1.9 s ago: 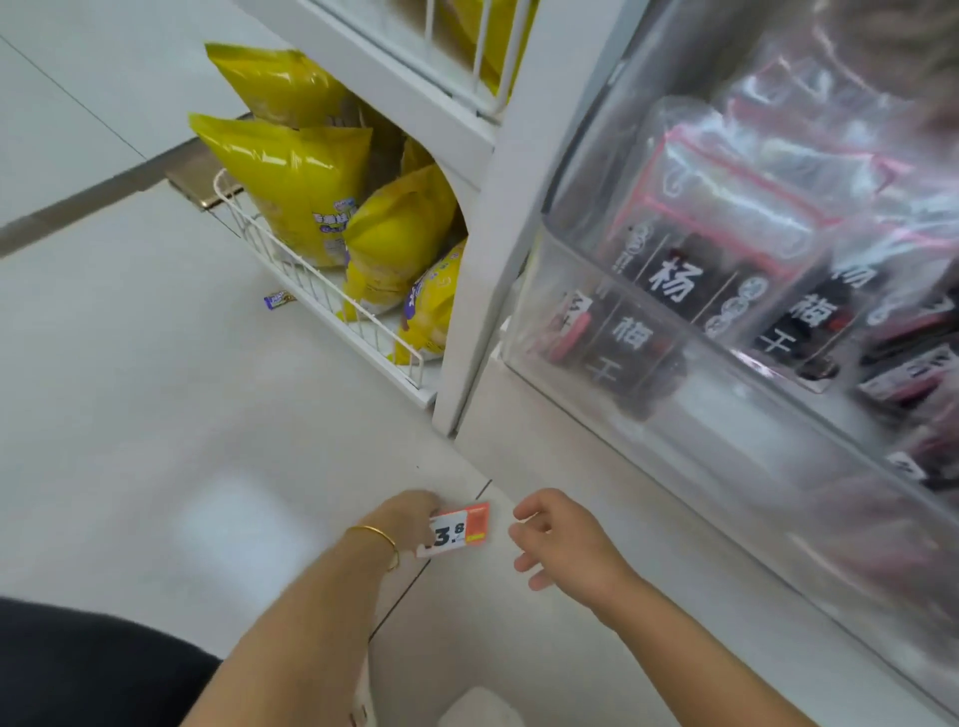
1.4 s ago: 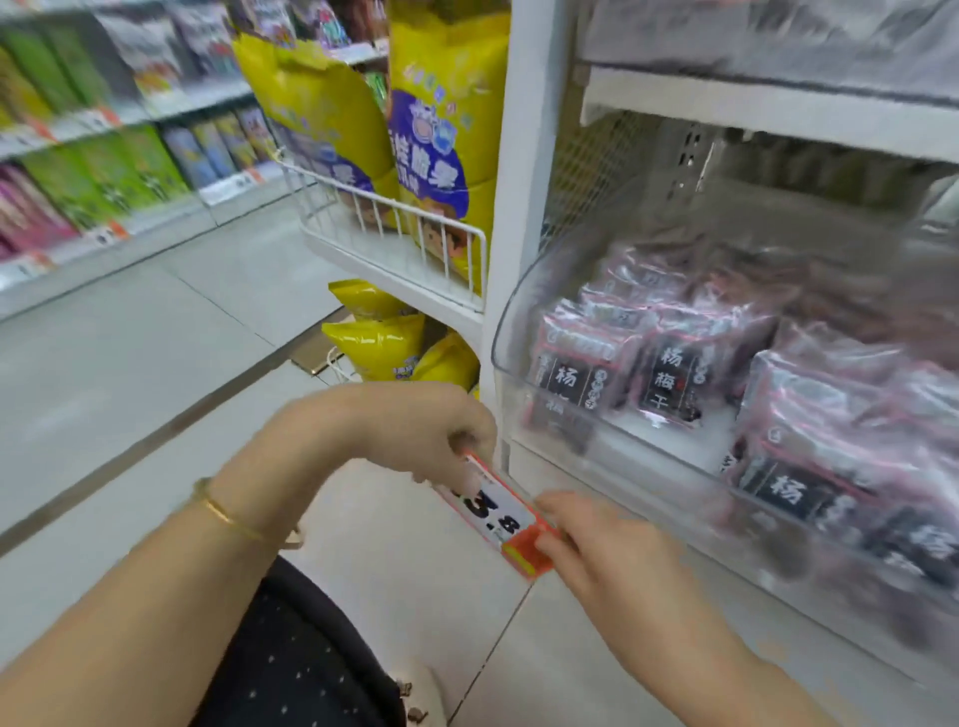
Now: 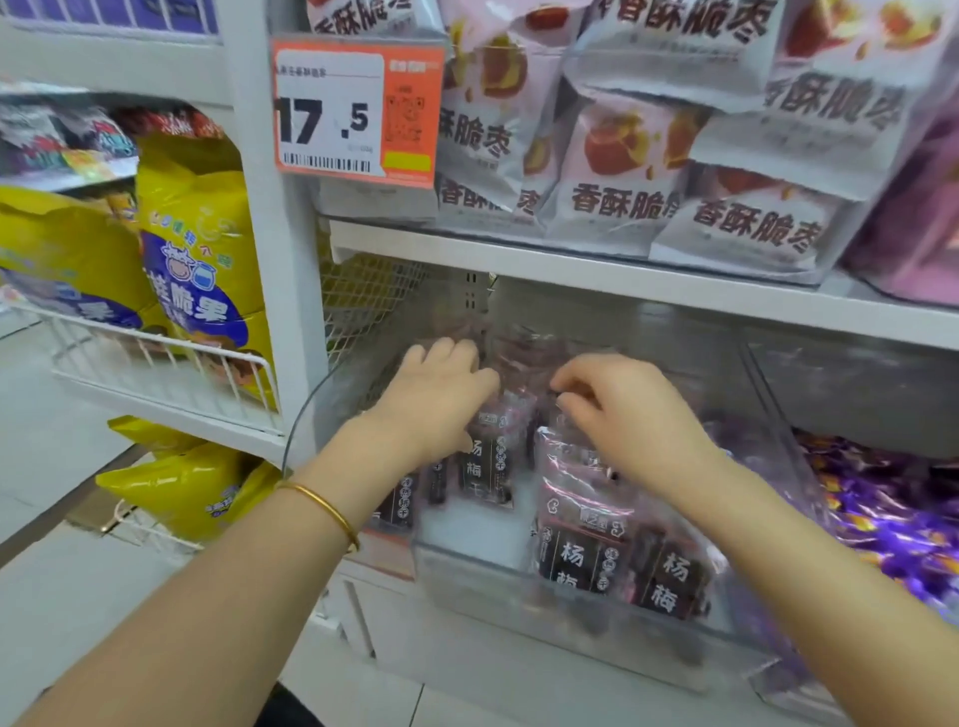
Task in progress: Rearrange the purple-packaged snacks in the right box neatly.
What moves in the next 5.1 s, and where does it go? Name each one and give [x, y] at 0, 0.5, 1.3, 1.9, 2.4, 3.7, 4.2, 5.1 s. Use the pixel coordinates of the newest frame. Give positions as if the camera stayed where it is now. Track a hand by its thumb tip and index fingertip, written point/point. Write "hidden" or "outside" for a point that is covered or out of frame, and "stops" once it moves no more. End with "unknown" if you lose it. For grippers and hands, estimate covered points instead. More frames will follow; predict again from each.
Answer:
clear plastic bin of dried bayberry packets: [562, 525] [562, 525] [562, 525] [562, 525] [562, 525] [562, 525] [531, 517] [564, 488]
pink and black dried bayberry packet: [581, 550] [581, 550] [586, 557] [482, 521] [484, 526] [463, 526] [494, 495] [494, 495]
pink and black dried bayberry packet: [674, 573] [674, 573] [674, 573] [674, 573] [670, 570] [554, 541] [576, 490] [576, 490]
left hand: [480, 434]/[488, 381] [495, 418]/[499, 372] [511, 440]/[506, 380] [484, 381]/[502, 367] [567, 493]/[560, 425] [516, 496]/[526, 411] [518, 566]/[517, 550] [556, 511]/[552, 498]
right hand: [563, 386]/[550, 382] [527, 371]/[527, 375] [539, 537]/[575, 475] [453, 496]/[486, 447] [631, 536]/[668, 475] [554, 517]/[558, 461] [616, 624]/[662, 625] [611, 532]/[640, 542]

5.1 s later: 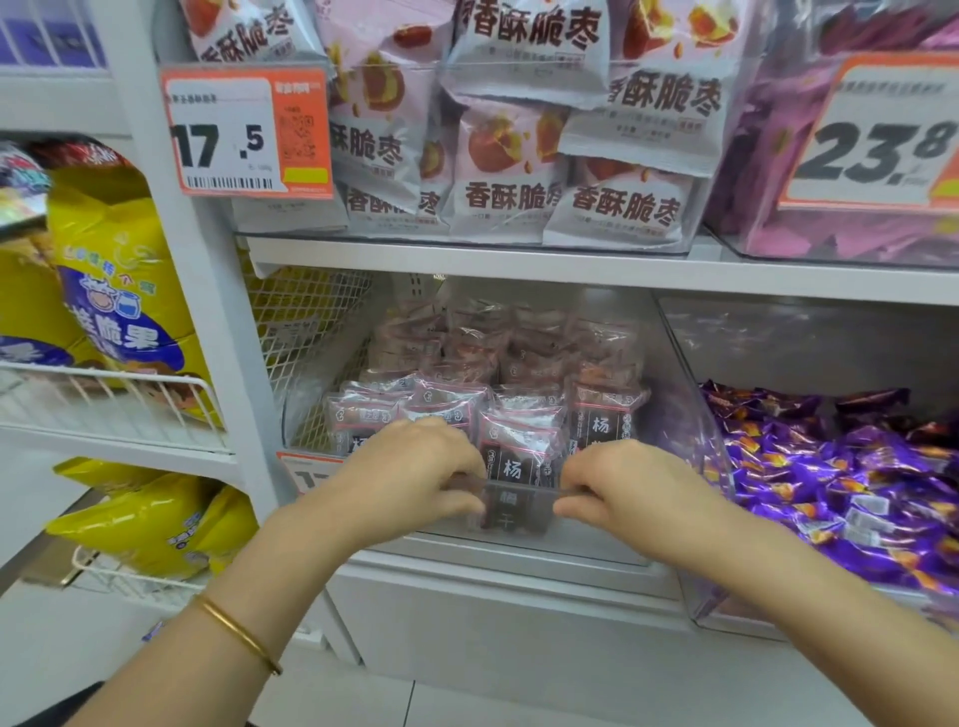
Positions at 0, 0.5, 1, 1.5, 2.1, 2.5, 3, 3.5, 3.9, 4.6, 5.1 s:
clear plastic bin of dried bayberry packets: [502, 465] [477, 453] stops
pink and black dried bayberry packet: [437, 420] [437, 420] [437, 420] [441, 432] [445, 446] [442, 472] hidden hidden hidden hidden [438, 448]
pink and black dried bayberry packet: [517, 472] [517, 472] [517, 472] [517, 472] [517, 451] [517, 458] [517, 458] [517, 458] [517, 458] [517, 458] [507, 459]
pink and black dried bayberry packet: [605, 427] [605, 427] [596, 424] [590, 429] [590, 429] [596, 429] [600, 434] [597, 432] [598, 433] [592, 460] [592, 460]
left hand: [494, 486]/[492, 475] [510, 447]/[513, 387] [510, 476]/[505, 397] [512, 466]/[490, 383] [444, 453]/[470, 362] [522, 429]/[507, 346] [529, 469]/[543, 367] [537, 481]/[540, 373] [533, 469]/[536, 362] [540, 466]/[534, 364] [448, 436]/[456, 386]
right hand: [544, 497]/[573, 503] [557, 387]/[543, 385] [545, 393]/[542, 392] [523, 356]/[538, 345] [518, 467]/[527, 387] [586, 393]/[592, 374] [605, 415]/[621, 399] [598, 410]/[607, 370] [602, 399]/[611, 354] [543, 430]/[552, 393] [508, 462]/[537, 405]

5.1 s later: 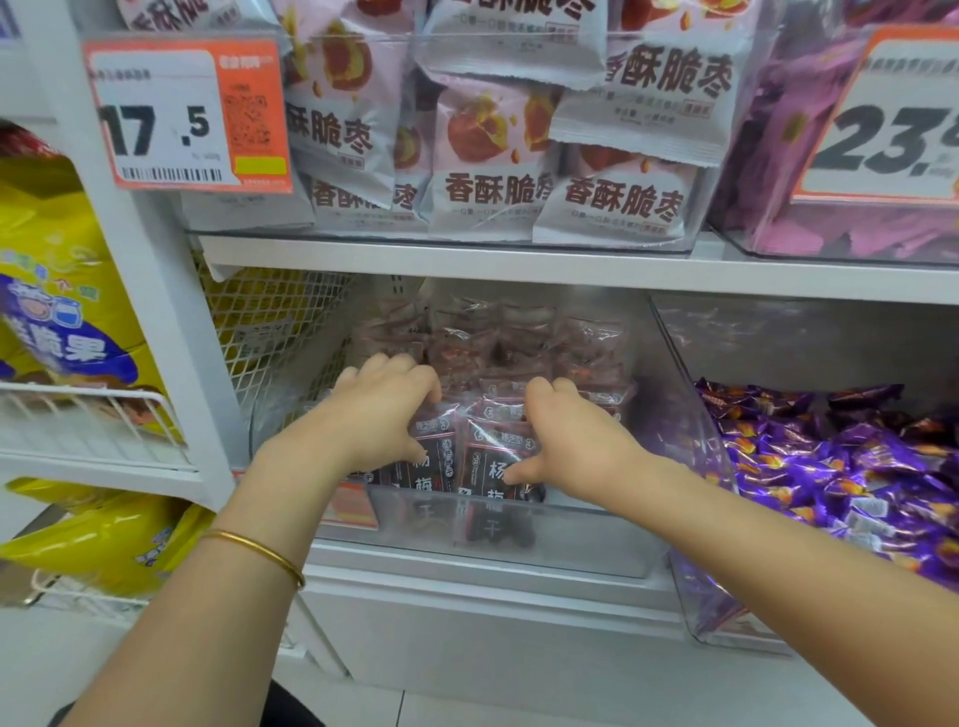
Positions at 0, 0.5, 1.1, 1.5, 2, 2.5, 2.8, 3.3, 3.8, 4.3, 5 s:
pink and black dried bayberry packet: [499, 472] [502, 463] [502, 511] stops
pink and black dried bayberry packet: [589, 471] [589, 471] [597, 463] [559, 407] [499, 418] [514, 416] hidden hidden hidden hidden hidden
pink and black dried bayberry packet: hidden hidden hidden hidden hidden [599, 395] [517, 446] [512, 454] [509, 442] [518, 436] [516, 428]
left hand: [434, 448]/[442, 393] [427, 417]/[460, 386] [436, 421]/[458, 392] [418, 385]/[436, 360] [432, 384]/[444, 383] [484, 413]/[468, 424] [479, 412]/[446, 429] [456, 461]/[454, 441] [448, 460]/[447, 424] [470, 457]/[459, 376] [414, 435]/[450, 384]
right hand: [500, 475]/[530, 412] [512, 437]/[542, 386] [600, 427]/[599, 383] [575, 440]/[586, 394] [484, 382]/[485, 383] [655, 383]/[630, 364] [525, 417]/[533, 396] [497, 484]/[519, 450] [513, 468]/[521, 442] [498, 420]/[540, 369] [521, 414]/[565, 393]

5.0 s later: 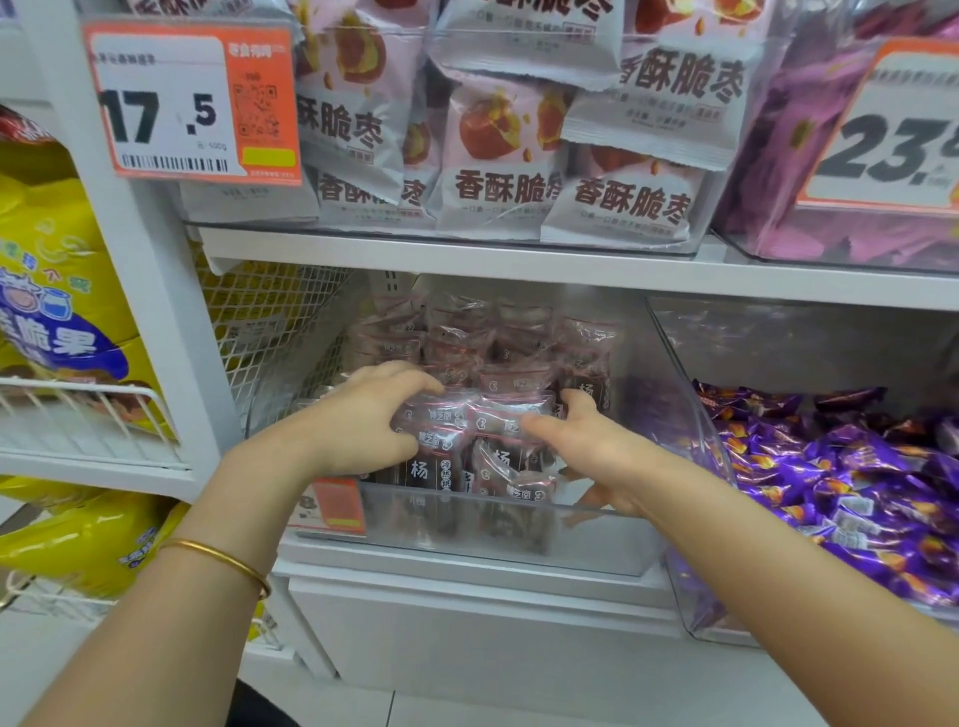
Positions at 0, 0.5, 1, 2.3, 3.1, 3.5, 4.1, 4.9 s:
pink and black dried bayberry packet: [514, 495] [513, 489] [520, 481] [541, 476] stops
left hand: [413, 433]/[449, 382] [477, 447]/[491, 412] [510, 463]/[506, 390] [589, 379]/[583, 360] [764, 421]/[760, 397] [772, 436]/[768, 432] [881, 466]/[855, 454] [796, 472]/[796, 456]
right hand: [520, 413]/[562, 393] [500, 466]/[523, 375] [501, 450]/[517, 380] [712, 404]/[690, 372] [872, 453]/[845, 428] [822, 477]/[793, 451] outside [806, 511]/[783, 499]

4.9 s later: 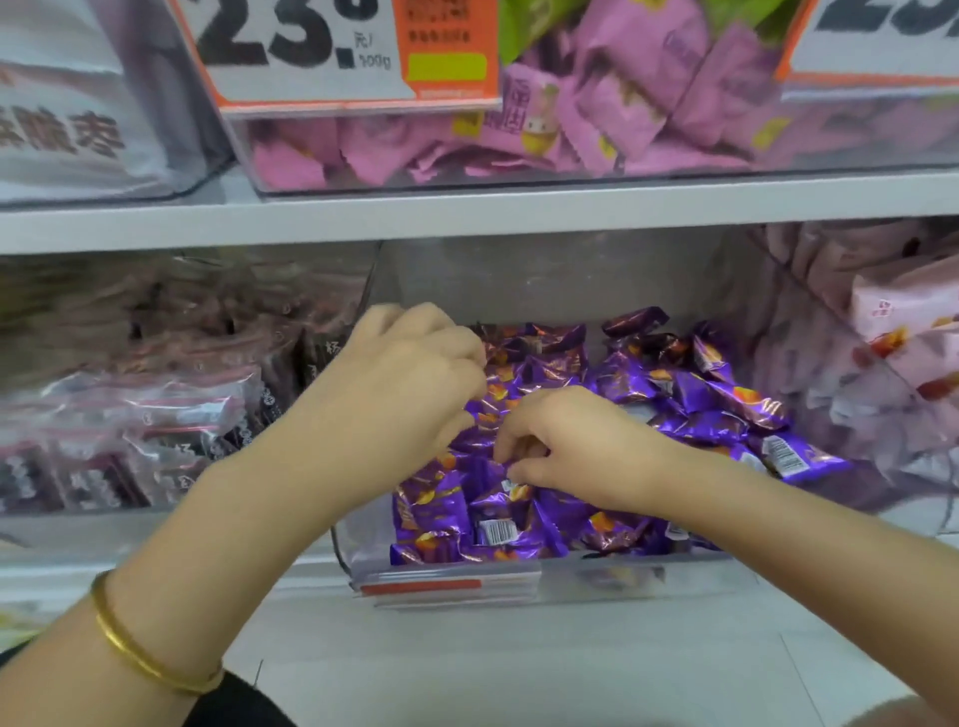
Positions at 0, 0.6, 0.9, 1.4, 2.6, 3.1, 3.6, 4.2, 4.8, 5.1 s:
small purple snack packet: [635, 321] [635, 321] [635, 321] [637, 322] [647, 330] [609, 305] [578, 297] [601, 306] [626, 352] [630, 354]
left hand: [467, 428]/[468, 410] [411, 402]/[431, 400] [441, 389]/[453, 386] [618, 355]/[643, 294] [668, 333]/[656, 318] [610, 294]/[609, 285] [581, 284]/[578, 271] [598, 295]/[599, 283] [622, 333]/[622, 327] [631, 335]/[618, 334]
right hand: [501, 463]/[490, 451] [429, 506]/[425, 474] [452, 494]/[441, 481] [724, 402]/[690, 384] [714, 344]/[687, 319] [627, 335]/[639, 330] [662, 328]/[660, 344] [619, 354]/[610, 333] [646, 396]/[653, 407] [649, 401]/[663, 413]

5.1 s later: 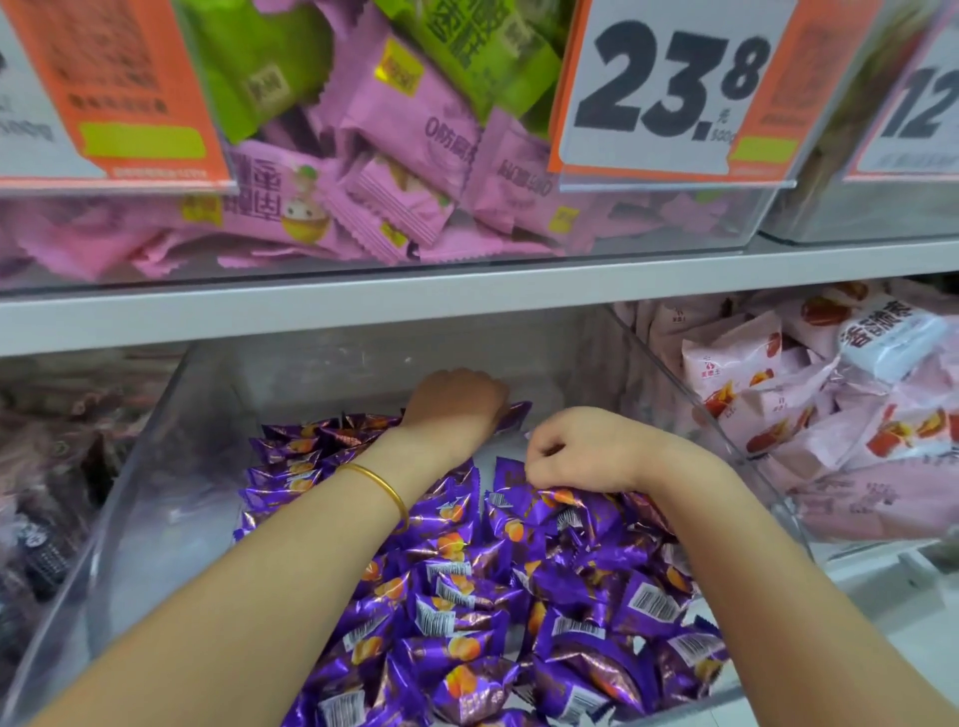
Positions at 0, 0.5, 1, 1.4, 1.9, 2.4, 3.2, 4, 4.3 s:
small purple snack packet: [511, 417] [523, 437] [535, 458] [514, 424] [509, 428] [514, 413] [518, 430] [546, 420] [540, 401]
small purple snack packet: [527, 487] [565, 505] [580, 543] [563, 495] [564, 469] [577, 480] [590, 411] [611, 398] [601, 416]
left hand: [506, 400]/[494, 399] [549, 435]/[545, 425] [536, 464]/[539, 443] [501, 403]/[505, 395] [489, 411]/[500, 399] [523, 483]/[536, 452] [512, 436]/[514, 404] [555, 432]/[557, 419] [534, 394]/[531, 391]
right hand: [524, 474]/[539, 486] [544, 470]/[533, 472] [561, 529]/[533, 513] [568, 460]/[539, 461] [532, 471]/[555, 462] [564, 495]/[562, 460] [568, 428]/[561, 386] [583, 398]/[588, 364] [583, 425]/[587, 377]

